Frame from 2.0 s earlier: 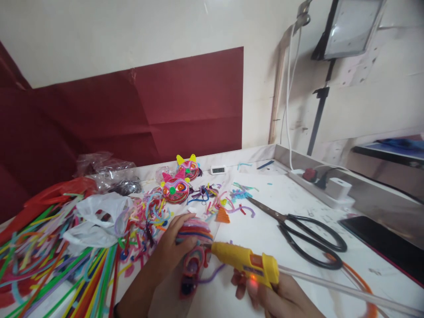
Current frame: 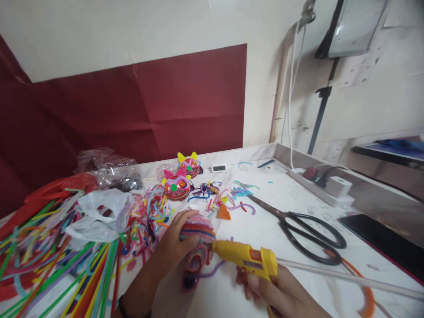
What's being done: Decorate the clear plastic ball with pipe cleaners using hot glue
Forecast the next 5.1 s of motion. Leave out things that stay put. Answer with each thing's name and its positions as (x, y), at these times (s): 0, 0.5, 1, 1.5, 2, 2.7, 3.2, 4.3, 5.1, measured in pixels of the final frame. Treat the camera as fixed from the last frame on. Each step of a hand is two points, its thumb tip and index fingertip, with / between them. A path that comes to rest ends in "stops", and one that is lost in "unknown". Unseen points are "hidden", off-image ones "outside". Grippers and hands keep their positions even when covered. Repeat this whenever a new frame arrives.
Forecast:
yellow hot glue gun: (250, 258) (254, 271) (259, 283) (255, 286) stops
left hand: (199, 235)/(199, 213) (199, 235)/(198, 213) (199, 236)/(201, 214) (199, 236)/(201, 214) (196, 234)/(201, 212) (201, 232)/(207, 220) (197, 230)/(208, 218) (200, 231)/(214, 228) (200, 226)/(210, 226)

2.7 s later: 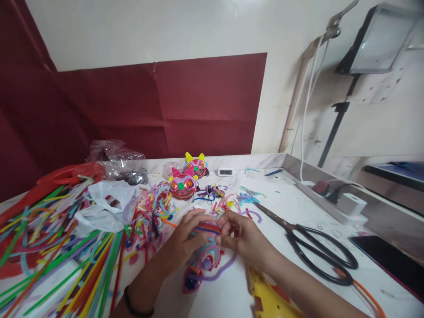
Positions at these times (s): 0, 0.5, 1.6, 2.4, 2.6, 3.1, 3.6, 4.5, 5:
left hand: (208, 233)/(214, 222) (204, 230)/(215, 220) (207, 232)/(220, 230) (208, 226)/(217, 228) (208, 226)/(215, 233) (207, 226)/(216, 233) (207, 228)/(217, 237) stops
right hand: (215, 239)/(219, 230) (217, 240)/(219, 227) (219, 237)/(222, 226) (224, 235)/(226, 233) (225, 235)/(226, 238) (226, 234)/(224, 238) (229, 238)/(224, 238) (225, 233)/(224, 238) (225, 232)/(223, 234)

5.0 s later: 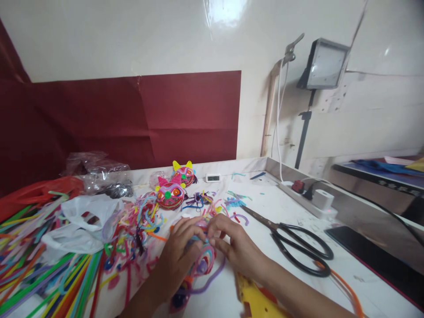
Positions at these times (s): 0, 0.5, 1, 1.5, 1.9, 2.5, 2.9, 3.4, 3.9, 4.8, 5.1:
left hand: (200, 241)/(206, 244) (201, 246)/(204, 243) (202, 242)/(207, 242) (206, 241)/(209, 238) stops
right hand: (212, 239)/(210, 241) (212, 240)/(210, 242) (215, 238)/(211, 237) (215, 236)/(213, 233) (217, 237)/(213, 235) (219, 235)/(214, 235) (219, 234)/(214, 236) (219, 236)/(214, 239) stops

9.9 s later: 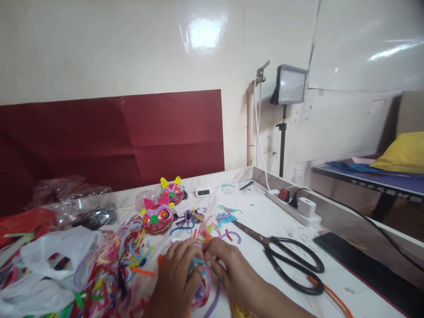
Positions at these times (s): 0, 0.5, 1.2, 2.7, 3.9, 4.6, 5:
left hand: (196, 266)/(203, 262) (195, 266)/(203, 255) (197, 266)/(204, 246) stops

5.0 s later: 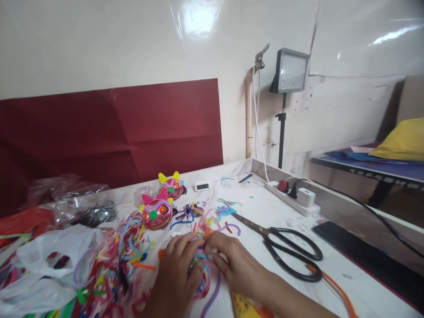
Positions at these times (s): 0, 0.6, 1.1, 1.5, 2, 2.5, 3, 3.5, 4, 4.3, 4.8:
left hand: (196, 260)/(203, 242) (196, 259)/(201, 239) (194, 257)/(199, 243) (193, 262)/(202, 244) (193, 261)/(202, 246) (193, 260)/(202, 246) (192, 261)/(198, 237) (183, 248)/(191, 233) (183, 247)/(191, 234) (183, 249)/(195, 237) (183, 250)/(196, 242)
right hand: (213, 256)/(206, 259) (212, 258)/(207, 258) (208, 253)/(205, 249) (208, 253)/(205, 248) (207, 252)/(205, 248) (205, 254)/(198, 255) (200, 254)/(194, 263) (202, 252)/(196, 265) (202, 249)/(196, 259) (205, 249)/(196, 256) (207, 251)/(198, 256)

